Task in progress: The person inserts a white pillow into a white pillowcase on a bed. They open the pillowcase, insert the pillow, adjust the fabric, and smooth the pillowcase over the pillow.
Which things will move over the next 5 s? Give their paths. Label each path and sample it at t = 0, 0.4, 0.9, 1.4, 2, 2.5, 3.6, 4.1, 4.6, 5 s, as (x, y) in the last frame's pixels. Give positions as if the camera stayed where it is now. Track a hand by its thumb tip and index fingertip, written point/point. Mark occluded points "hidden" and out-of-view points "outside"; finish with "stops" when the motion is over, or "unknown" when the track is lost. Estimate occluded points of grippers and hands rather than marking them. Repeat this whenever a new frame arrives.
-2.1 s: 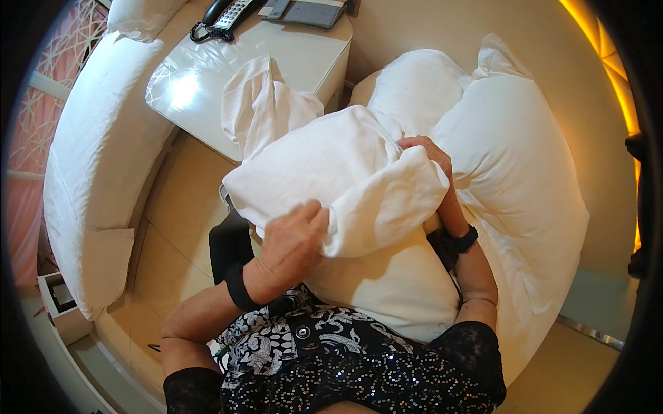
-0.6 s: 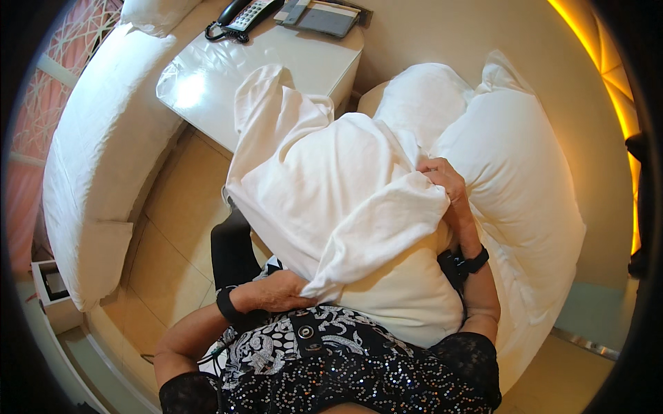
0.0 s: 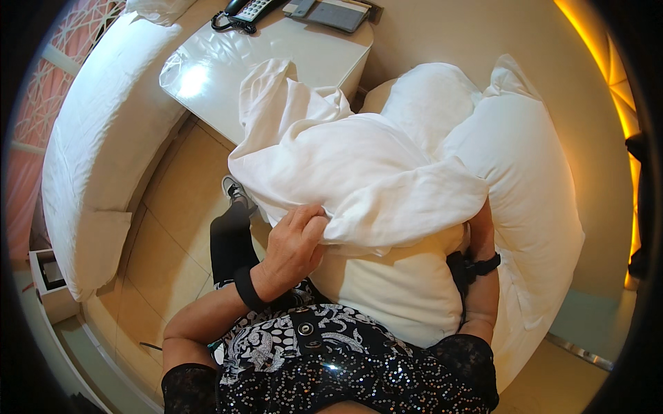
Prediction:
white pillowcase: (347, 176) (339, 183) (344, 192) (327, 187) (334, 187) (340, 173) (334, 191) (354, 194) (349, 199) (345, 194)
cream bare pillow: (388, 285) (405, 288) (413, 305) (389, 291) (398, 289) (385, 287) (403, 295) (419, 304) (426, 309) (423, 301)
left hand: (321, 238)/(324, 218) (341, 269)/(351, 247) (342, 292)/(352, 285) (301, 274)/(303, 266) (320, 292)/(325, 280) (319, 232)/(326, 215) (305, 292)/(316, 273) (329, 301)/(352, 271) (346, 314)/(381, 291) (315, 289)/(334, 271)
right hand: (444, 186)/(443, 176) (432, 185)/(431, 170) (440, 197)/(437, 186) (422, 194)/(432, 191) (424, 179)/(427, 174) (434, 187)/(431, 173) (425, 199)/(429, 193) (439, 235)/(445, 205) (444, 218)/(443, 201) (439, 172)/(446, 167)

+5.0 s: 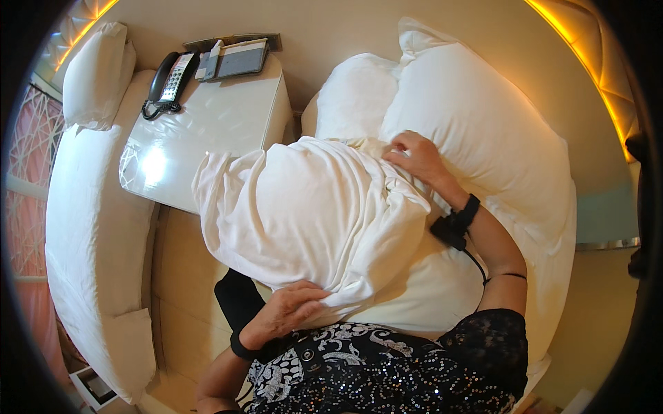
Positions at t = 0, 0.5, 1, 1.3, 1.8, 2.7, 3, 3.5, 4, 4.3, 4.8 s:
white pillowcase: (311, 217) (309, 212) (408, 117) (343, 136) (315, 107) (312, 128) (304, 133) (276, 166) (285, 187) (306, 173) (332, 182)
cream bare pillow: (425, 279) (427, 271) (506, 219) (436, 194) (372, 227) (342, 242) (331, 244) (365, 244) (357, 256) (376, 245) (389, 258)
left hand: (320, 310)/(329, 288) (317, 281)/(310, 270) (429, 211)/(439, 184) (376, 215)/(384, 202) (313, 231)/(316, 216) (287, 210)/(288, 206) (277, 207)/(276, 204) (285, 221)/(282, 215) (311, 246)/(305, 240) (330, 246)/(323, 246) (323, 267)/(311, 266)
right hand: (389, 157)/(395, 149) (416, 186)/(409, 185) (568, 147)/(558, 137) (453, 236)/(457, 223) (381, 310)/(389, 296) (331, 220)/(332, 214) (325, 220)/(312, 206) (318, 211)/(309, 193) (321, 179)/(325, 168) (364, 103)/(365, 99) (445, 130)/(432, 126)

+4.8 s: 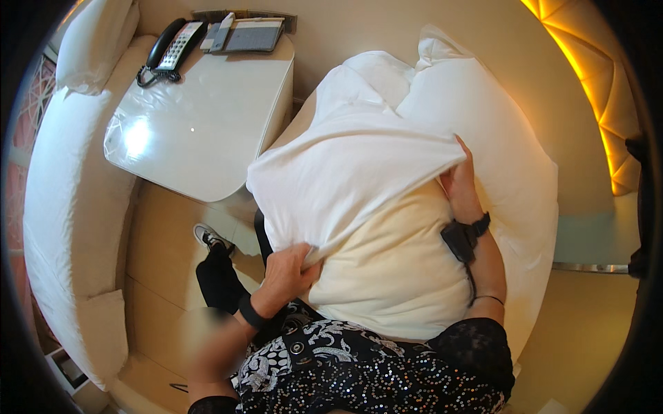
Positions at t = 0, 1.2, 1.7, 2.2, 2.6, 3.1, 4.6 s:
white pillowcase: (337, 176) (343, 205) (338, 199) (349, 207) (329, 215) (332, 214) (345, 203)
cream bare pillow: (388, 259) (405, 295) (401, 290) (391, 303) (392, 306) (407, 300) (391, 311)
left hand: (321, 263)/(308, 262) (317, 306)/(314, 289) (332, 289)/(333, 284) (302, 278)/(314, 269) (317, 291)/(309, 283) (333, 315)/(326, 300) (307, 275)/(312, 267)
right hand: (452, 139)/(439, 133) (439, 226)/(444, 209) (433, 194)/(418, 184) (418, 250)/(419, 232) (433, 237)/(420, 226) (440, 200)/(441, 192) (428, 255)/(421, 239)

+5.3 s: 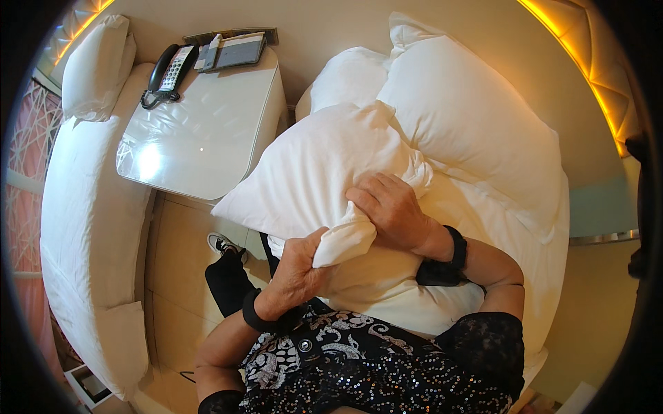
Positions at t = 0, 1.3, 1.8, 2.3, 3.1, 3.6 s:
white pillowcase: (321, 171) (320, 177) (315, 205) (293, 227) (318, 217) (314, 201)
cream bare pillow: (383, 282) (384, 256) (401, 290) (404, 320) (410, 298) (396, 284)
left hand: (341, 252)/(347, 237) (296, 269)/(294, 256) (269, 307)/(271, 299) (266, 124)/(277, 134) (256, 120)/(261, 125) (231, 208)/(231, 199)
right hand: (357, 214)/(356, 198) (404, 145)/(399, 151) (420, 198)/(402, 194) (366, 248)/(347, 239) (416, 205)/(421, 197) (410, 192)/(414, 181)

